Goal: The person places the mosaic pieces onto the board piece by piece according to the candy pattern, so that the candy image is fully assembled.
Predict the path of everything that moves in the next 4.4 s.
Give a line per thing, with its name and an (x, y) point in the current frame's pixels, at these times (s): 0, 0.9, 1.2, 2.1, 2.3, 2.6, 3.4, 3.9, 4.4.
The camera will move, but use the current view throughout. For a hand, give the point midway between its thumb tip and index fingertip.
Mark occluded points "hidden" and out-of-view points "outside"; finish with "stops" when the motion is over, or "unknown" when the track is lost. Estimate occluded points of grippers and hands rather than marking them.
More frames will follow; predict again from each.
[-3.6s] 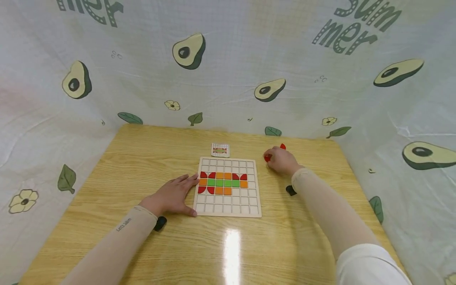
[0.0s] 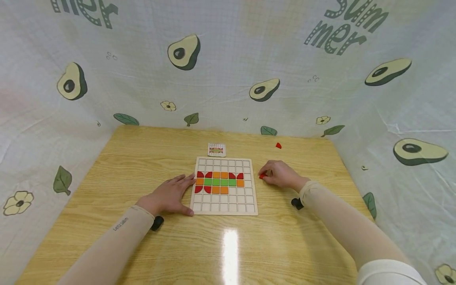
red quarter-circle mosaic piece: (261, 176) (261, 177) (261, 176) (234, 188) (232, 191) stops
right hand: (263, 178) (263, 179) (263, 178) (235, 191) (232, 193) (232, 192) (242, 181) (277, 158) (282, 150)

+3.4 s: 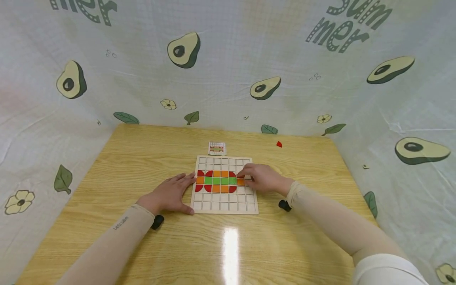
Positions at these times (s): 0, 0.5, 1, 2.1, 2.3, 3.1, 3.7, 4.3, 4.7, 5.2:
red quarter-circle mosaic piece: (279, 144) (279, 144) (279, 146) (274, 150) (276, 150) (275, 166) (270, 174) (265, 179) stops
right hand: (243, 180) (278, 157) (282, 149) (280, 157) (281, 153) (277, 168) (272, 175) (266, 180) stops

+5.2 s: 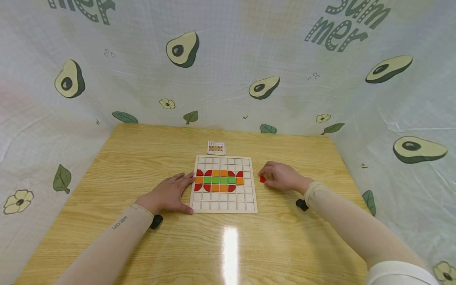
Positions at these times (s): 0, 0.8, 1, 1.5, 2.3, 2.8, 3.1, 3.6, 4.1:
red quarter-circle mosaic piece: (262, 180) (262, 181) (263, 181) (264, 181) (258, 181) (242, 186) stops
right hand: (264, 181) (264, 183) (264, 183) (266, 183) (259, 183) (245, 189) (243, 191) stops

